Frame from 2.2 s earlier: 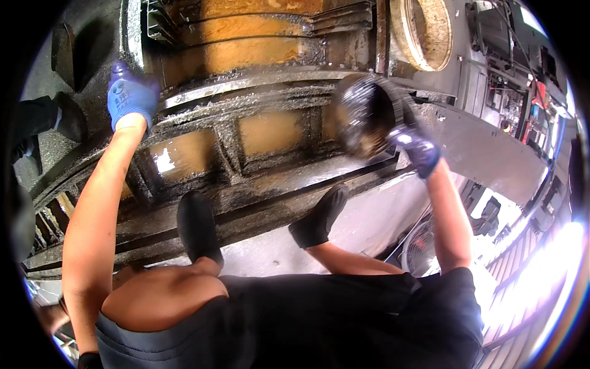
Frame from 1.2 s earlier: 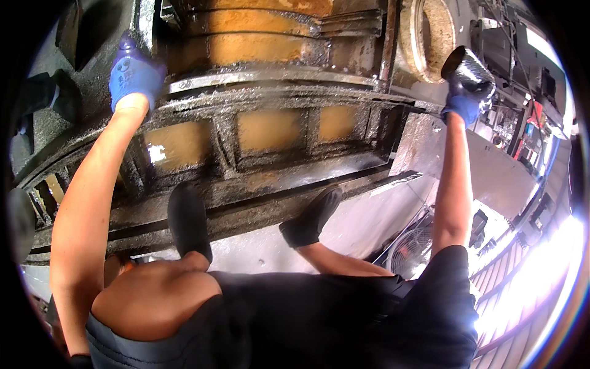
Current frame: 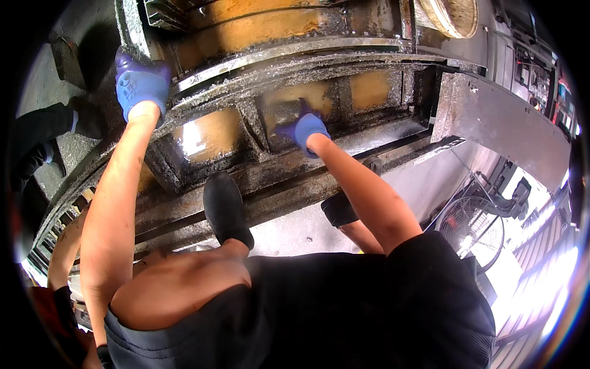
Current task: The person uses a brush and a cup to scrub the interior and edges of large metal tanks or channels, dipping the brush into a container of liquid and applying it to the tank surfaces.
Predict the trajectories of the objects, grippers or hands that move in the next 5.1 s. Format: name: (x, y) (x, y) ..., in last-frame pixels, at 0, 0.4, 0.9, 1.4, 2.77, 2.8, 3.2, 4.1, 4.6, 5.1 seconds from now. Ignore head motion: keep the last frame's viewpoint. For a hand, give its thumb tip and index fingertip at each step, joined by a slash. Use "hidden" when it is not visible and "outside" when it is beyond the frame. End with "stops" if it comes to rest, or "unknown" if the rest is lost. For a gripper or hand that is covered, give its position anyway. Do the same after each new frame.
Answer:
ribbed metal can: (286, 114) (307, 99) (319, 97) (278, 117) (484, 9) (483, 9) (470, 10) (481, 4) (374, 70) (220, 161)
left hand: (157, 59)/(128, 49) (157, 54)/(131, 45) (149, 66)/(122, 59) (146, 67)/(119, 60) (137, 68)/(114, 60) (137, 68)/(113, 60) (140, 62)/(110, 61) (141, 67)/(109, 57) (165, 143)/(132, 134) (154, 237)/(166, 228)
right hand: (279, 127)/(305, 96) (308, 100)/(336, 110) (304, 111)/(336, 82) (264, 132)/(291, 94) (466, 15)/(502, 8) (465, 15)/(500, 6) (459, 20)/(491, 13) (489, 29)/(492, 20) (415, 99)/(412, 66) (221, 168)/(219, 151)

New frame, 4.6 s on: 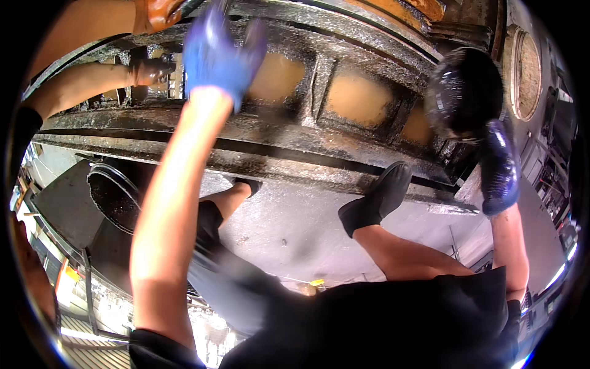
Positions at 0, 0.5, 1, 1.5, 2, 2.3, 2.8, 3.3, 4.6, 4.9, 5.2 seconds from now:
ribbed metal can: (465, 95) (276, 95) (277, 80) (289, 65) (276, 68) (268, 66) (245, 75) (288, 69) (451, 119) (548, 119) (547, 97)
left hand: (265, 19)/outside (146, 140)/(163, 141) (147, 134)/(156, 144) (145, 121)/(153, 129) (141, 66)/(151, 70) (143, 50)/(153, 52) (143, 46)/(152, 47) (149, 136)/(157, 133) (154, 136)/(157, 140) (150, 134)/(157, 137) (143, 139)/(152, 140)
right hand: (488, 134)/(493, 109) (274, 100)/(279, 88) (275, 68)/(299, 79) (262, 67)/(290, 73) (262, 71)/(293, 73) (249, 74)/(291, 66) (230, 87)/(253, 73) (261, 67)/(306, 73) (471, 142)/(482, 125) (546, 115)/(562, 128) (532, 93)/(556, 97)

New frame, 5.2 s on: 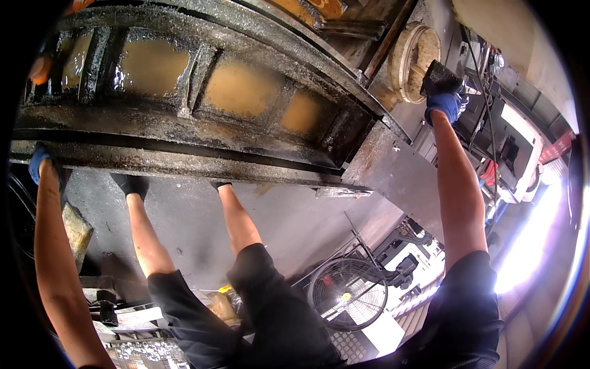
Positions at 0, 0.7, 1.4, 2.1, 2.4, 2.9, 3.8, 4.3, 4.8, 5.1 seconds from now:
ribbed metal can: (442, 82) (369, 100) (168, 59) (136, 75) (163, 64) (142, 45) (144, 50) (170, 58) (133, 61) (132, 62)
left hand: (39, 143)/(47, 144) (45, 146)/(47, 146) (43, 147)/(51, 150) (48, 141)/(46, 152) (42, 151)/(44, 160) (45, 144)/(50, 146) (44, 146)/(49, 146) (47, 137)/(47, 151) (44, 143)/(47, 155) (44, 145)/(49, 141)
right hand: (425, 80)/(454, 82) (392, 110)/(392, 102) (150, 74)/(193, 45) (127, 79)/(151, 70) (137, 66)/(189, 59) (121, 57)/(152, 42) (120, 60)/(134, 60) (152, 70)/(190, 37) (123, 75)/(155, 44) (121, 77)/(132, 76)

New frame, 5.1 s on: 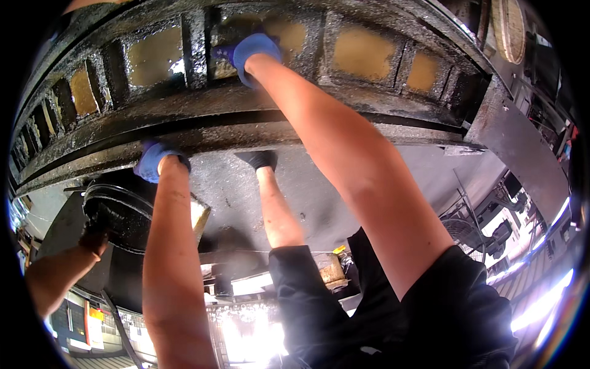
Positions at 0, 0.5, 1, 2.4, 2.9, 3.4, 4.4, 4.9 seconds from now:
ribbed metal can: (242, 39) (354, 45) (537, 60) (529, 65) (522, 59) (512, 72) (354, 54) (391, 54)
left hand: (144, 141)/(149, 136) (135, 147)/(140, 150) (146, 127)/(153, 140) (177, 149)/(180, 142) (170, 158)/(173, 151) (151, 144)/(154, 136) (144, 144)/(149, 148) (147, 139)/(150, 141)
right hand: (234, 55)/(244, 52) (399, 59)/(388, 29) unknown

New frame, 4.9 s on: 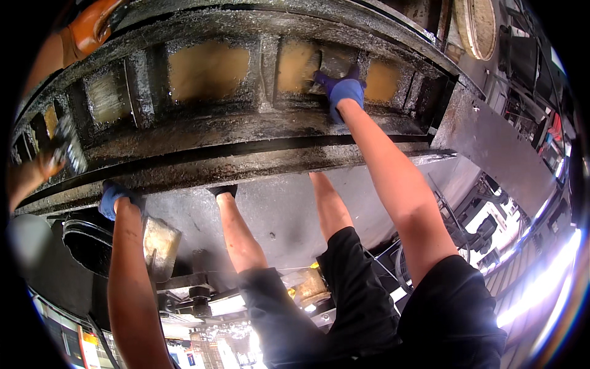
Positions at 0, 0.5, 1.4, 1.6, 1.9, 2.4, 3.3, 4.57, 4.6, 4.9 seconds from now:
ribbed metal can: (337, 66) (306, 59) (303, 75) (305, 84) (372, 89) (515, 55) (449, 89) (182, 76) (190, 71) (186, 74)
left hand: (110, 178)/(113, 179) (107, 177)/(114, 174) (109, 182)/(113, 174) (107, 182)/(111, 174) (108, 177)/(113, 169) (111, 174)/(117, 174) (111, 184)/(117, 190) (111, 176)/(113, 169) (111, 172)/(114, 165) (111, 179)/(114, 174)
right hand: (317, 77)/(361, 68) (288, 69)/(324, 48) (288, 89)/(325, 61) (302, 93)/(329, 65) (387, 105)/(400, 70) (503, 54)/(526, 60) (459, 99)/(464, 91) (177, 97)/(198, 67) (181, 99)/(200, 70) (198, 85)/(185, 51)

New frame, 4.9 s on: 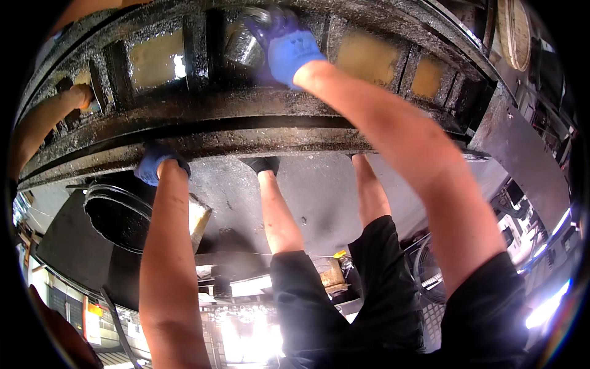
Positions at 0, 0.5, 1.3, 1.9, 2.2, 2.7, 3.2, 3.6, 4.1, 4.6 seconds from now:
ribbed metal can: (251, 42) (275, 48) (300, 43) (248, 64) (410, 67) (544, 63) (538, 65) (481, 94) (321, 128) (261, 173)
dark clump of sludge: hidden hidden hidden hidden hidden (240, 209) (281, 231) (288, 258) (238, 324) (140, 362)
left hand: (149, 144)/(152, 139) (145, 141)/(147, 137) (151, 141)/(153, 141) (148, 138)/(155, 137) (145, 129)/(160, 121) (248, 203)/(234, 191) (292, 227)/(279, 215) (303, 257)/(289, 245) (259, 326)/(239, 317) (136, 361)/(131, 356)
right hand: (262, 54)/(253, 19) (286, 43)/(266, 39) (281, 48)/(299, 53) (236, 61)/(256, 47) (442, 76)/(428, 57) unknown

